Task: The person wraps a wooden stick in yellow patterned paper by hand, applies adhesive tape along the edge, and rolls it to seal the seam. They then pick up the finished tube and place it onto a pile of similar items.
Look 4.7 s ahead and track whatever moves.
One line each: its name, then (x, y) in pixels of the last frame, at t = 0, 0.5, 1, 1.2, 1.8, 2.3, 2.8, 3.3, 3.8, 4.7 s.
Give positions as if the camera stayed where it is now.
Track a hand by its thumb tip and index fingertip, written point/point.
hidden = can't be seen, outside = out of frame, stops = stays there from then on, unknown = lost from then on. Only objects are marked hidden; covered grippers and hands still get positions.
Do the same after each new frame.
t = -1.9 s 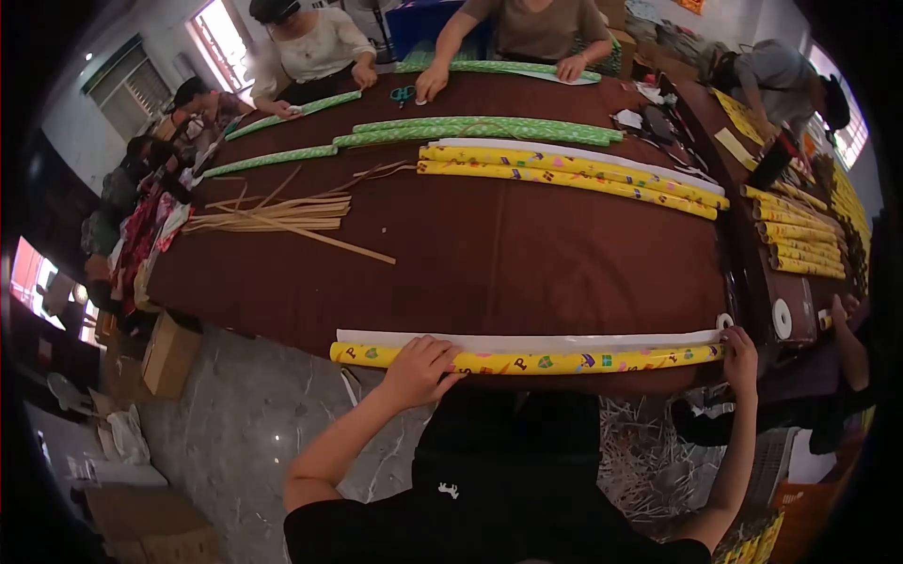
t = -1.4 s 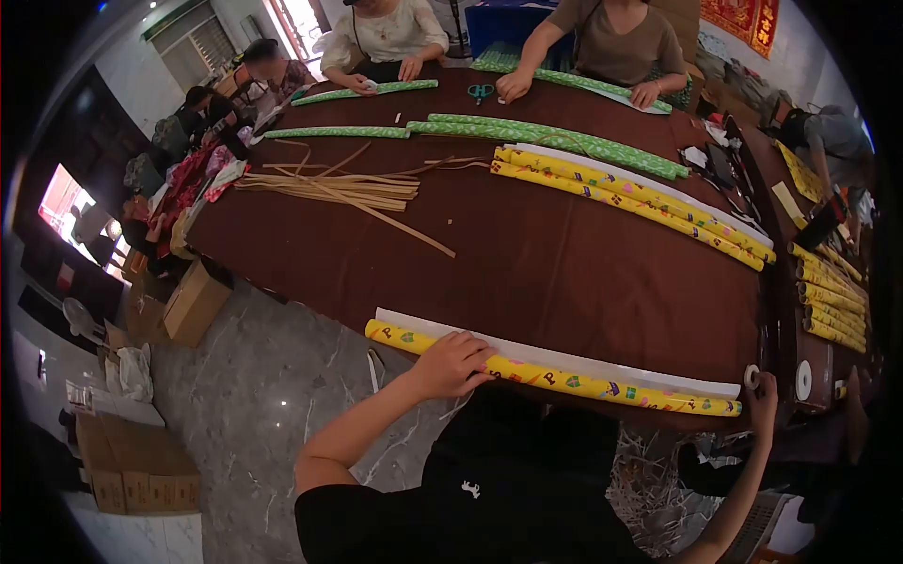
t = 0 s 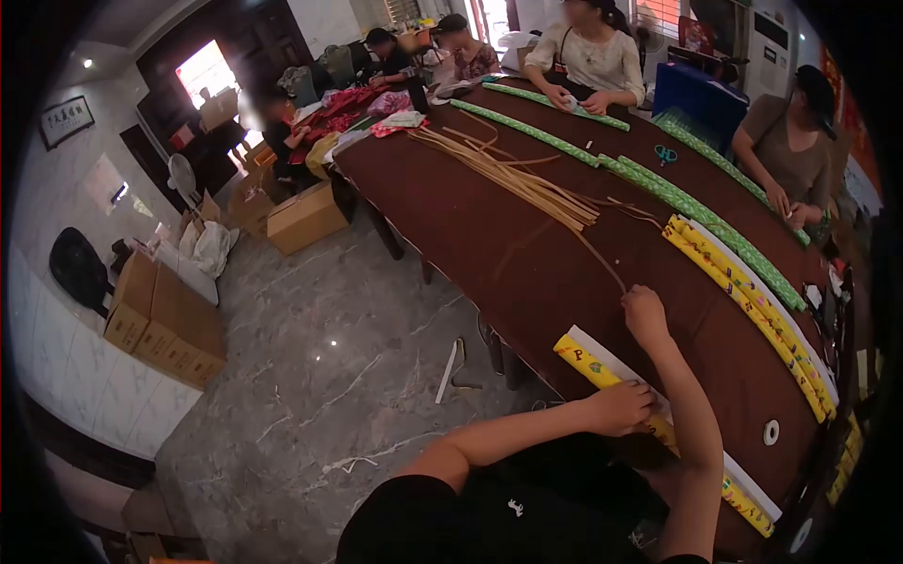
yellow patterned paper roll: (663, 423) (671, 430) (666, 425) (667, 426) (668, 427) (668, 427) (669, 427) (670, 435) (678, 433) (672, 429)
thin brown strip: (581, 237) (605, 227) (712, 262) (713, 275) (711, 343) (685, 465) (639, 454) (623, 448) (615, 446) (621, 437)
left hand: (639, 433)/(652, 411) (643, 431)/(658, 411) (643, 433)/(657, 410) (643, 434)/(657, 409) (644, 434)/(658, 409) (645, 432)/(657, 411) (640, 432)/(650, 414) (645, 433)/(658, 411) (640, 388)/(659, 387) (611, 350)/(614, 344)
right hand: (627, 306)/(624, 298) (709, 264)/(695, 251) (856, 262)/(858, 247) (867, 271)/(870, 254) (866, 271)/(869, 249) (776, 264)/(758, 207) (653, 352)/(641, 338) (655, 339)/(655, 330) (664, 349)/(659, 326) (624, 373)/(633, 352)

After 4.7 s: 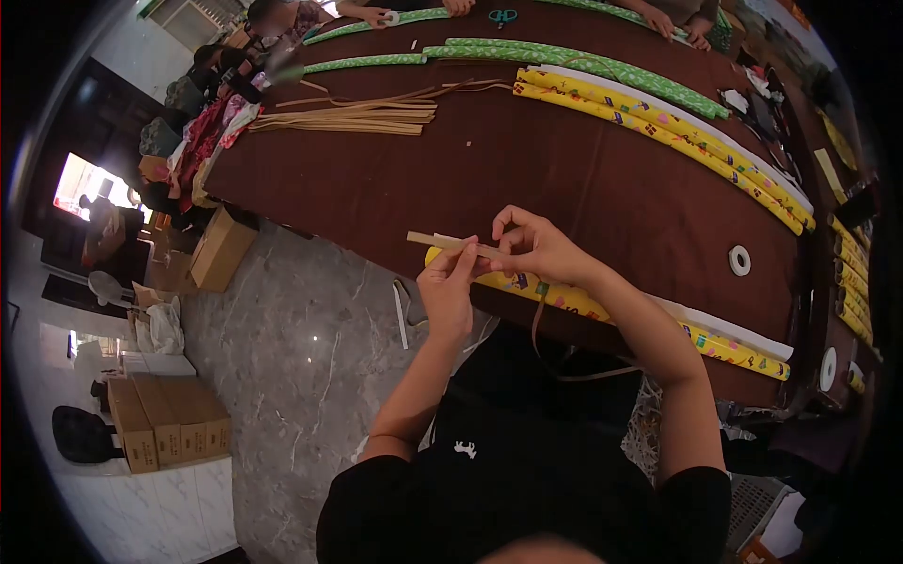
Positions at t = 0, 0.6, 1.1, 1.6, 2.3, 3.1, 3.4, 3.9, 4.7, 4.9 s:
yellow patterned paper roll: (586, 300) (586, 300) (586, 300) (586, 300) (586, 300) (598, 305) (598, 307) (607, 304) (619, 310) (624, 311)
thin brown strip: (536, 331) (533, 336) (535, 334) (534, 333) (533, 326) (538, 323) (539, 323) (556, 319) (613, 295) (619, 295)
left hand: (470, 246)/(474, 237) (429, 257)/(431, 250) (430, 239)/(429, 233) (435, 236)/(432, 231) (437, 238)/(435, 232) (466, 242)/(460, 240) (492, 261)/(491, 252) stops
right hand: (493, 266)/(498, 238) (505, 269)/(494, 266) (500, 260)/(494, 252) (504, 258)/(494, 249) (506, 260)/(497, 254) (505, 259)/(498, 254) (501, 259)/(499, 254) (533, 280)/(533, 261) (664, 303)/(681, 278) (664, 302)/(682, 278)

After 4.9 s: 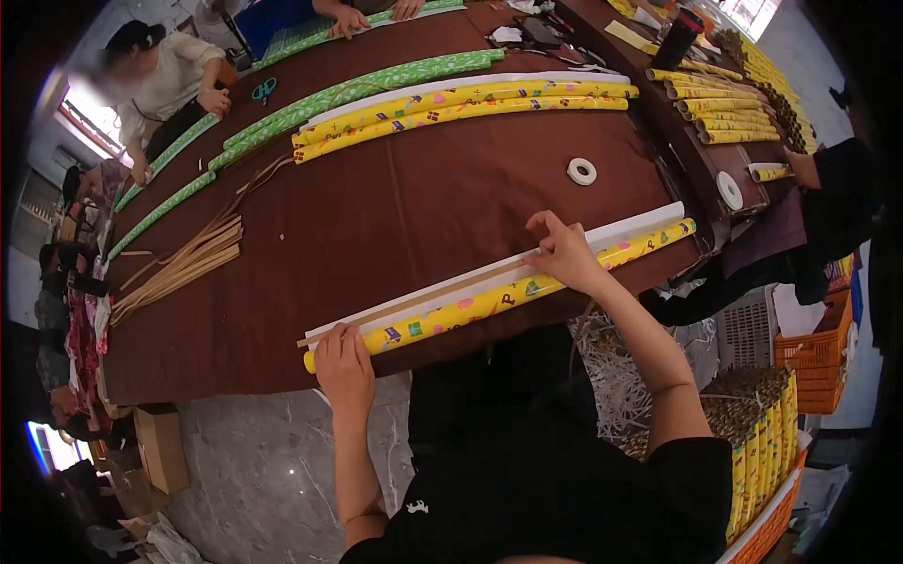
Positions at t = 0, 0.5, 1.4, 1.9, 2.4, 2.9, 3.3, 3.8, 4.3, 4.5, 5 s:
yellow patterned paper roll: (498, 296) (501, 295) (527, 288) (528, 289) (541, 290) (539, 291) (538, 291) (538, 290) (508, 302) (493, 305) (468, 280)
thin brown strip: (485, 285) (491, 283) (524, 272) (531, 266) (542, 269) (539, 269) (539, 269) (537, 268) (516, 285) (483, 287) (434, 292)
left hand: (359, 337)/(355, 324) (429, 316)/(415, 307) (527, 307)/(519, 275) (518, 314)/(513, 286) (503, 324)/(498, 298) (499, 323)/(497, 297) (500, 324)/(496, 297) (497, 323)/(495, 297) (502, 326)/(498, 295) (503, 327)/(494, 302) (491, 311)/(480, 290)
right hand: (531, 259)/(533, 228) (531, 263)/(531, 232) (529, 263)/(548, 228) (658, 234)/(661, 234) (664, 226)/(667, 225) (654, 227)/(659, 222) (654, 228)/(658, 223) (663, 221)/(675, 210) (632, 240)/(639, 224) (581, 305)/(578, 274) (570, 275)/(570, 250)

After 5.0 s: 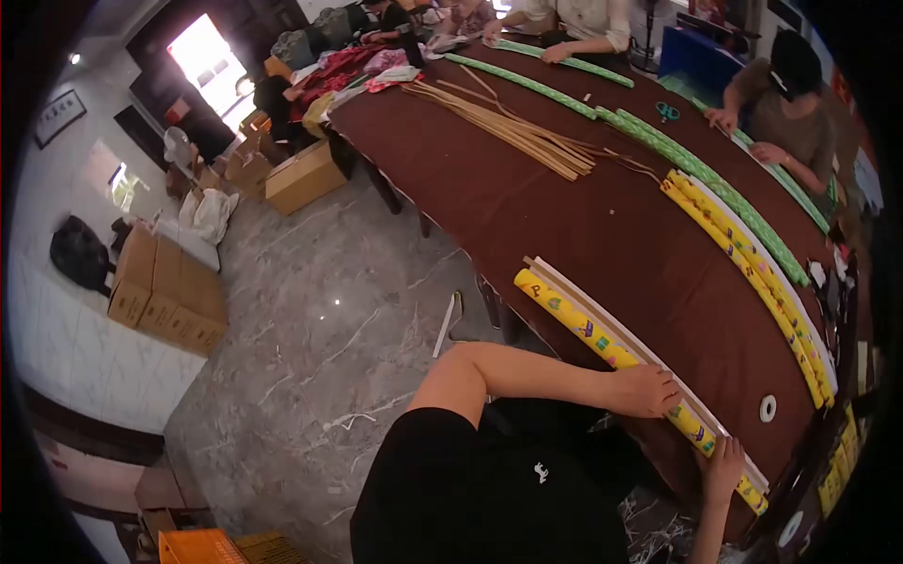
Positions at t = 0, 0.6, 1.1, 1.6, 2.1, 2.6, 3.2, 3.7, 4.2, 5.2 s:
yellow patterned paper roll: (649, 381) (654, 372) (650, 376) (647, 380) (647, 385) (661, 402) (698, 447) (694, 443) (694, 437) (669, 413)
left hand: (660, 410)/(673, 392) (659, 413)/(669, 390) (657, 411)/(676, 390) (652, 412)/(667, 398) (663, 423)/(681, 410) (649, 404)/(676, 398) (651, 402)/(675, 398) (647, 395)/(676, 394) (647, 391)/(678, 388) (664, 401)/(681, 390)
right hand: (699, 452)/(719, 437) (699, 446)/(720, 428) (699, 414)/(705, 398) (699, 419)/(704, 421) (691, 431)/(690, 415) (683, 441)/(690, 415) (721, 478)/(735, 474) (751, 519)/(742, 521) (745, 519)/(740, 523) (739, 521)/(729, 530)

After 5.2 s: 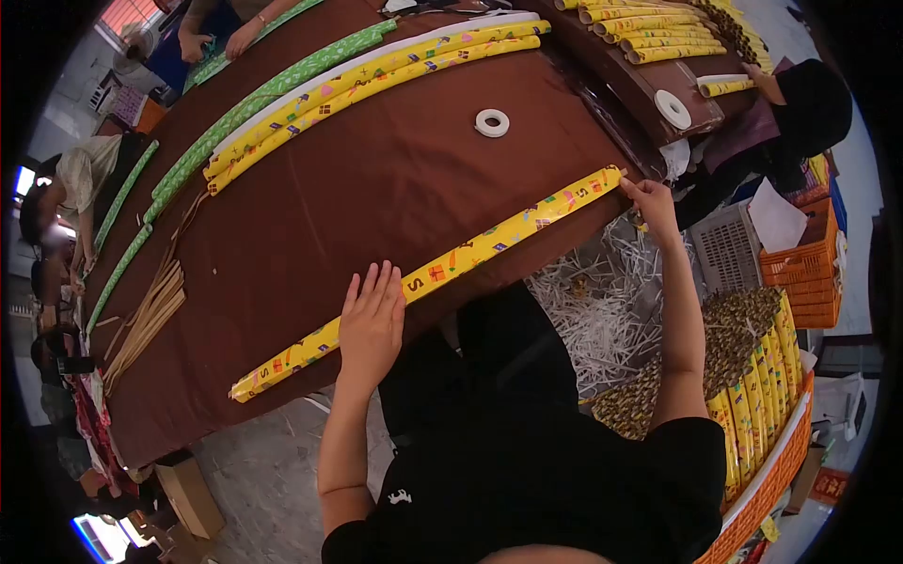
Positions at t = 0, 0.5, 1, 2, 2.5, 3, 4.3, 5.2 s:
left hand: (398, 299)/(395, 270) (399, 298)/(394, 270) (400, 293)/(382, 261) (410, 296)/(382, 258) (407, 293)/(381, 253) (401, 285)/(380, 250) stops
right hand: (623, 182)/(630, 196) (450, 299)/(419, 279) (452, 307)/(416, 285) unknown

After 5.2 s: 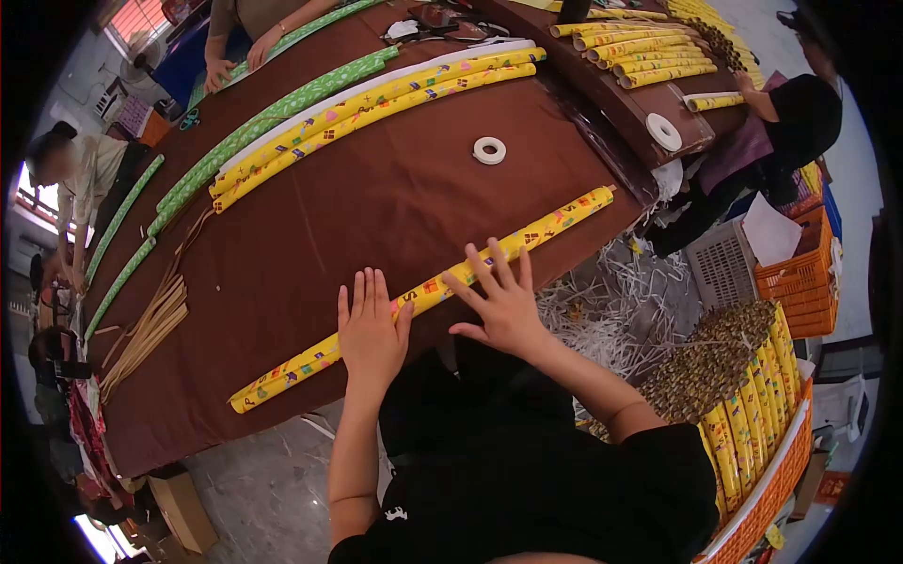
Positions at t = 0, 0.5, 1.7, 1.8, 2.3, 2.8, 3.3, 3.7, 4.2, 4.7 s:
yellow patterned paper roll: (426, 295) (423, 299) (432, 292) (433, 293) (443, 290) (456, 285) stops
right hand: (450, 328)/(444, 275) (452, 286)/(468, 241) (435, 297)/(464, 241) (444, 302)/(467, 246) (588, 227)/(601, 207) (615, 203)/(611, 213) (561, 247)/(553, 209) (570, 224)/(561, 209) (560, 217)/(556, 211) (562, 217)/(556, 210)

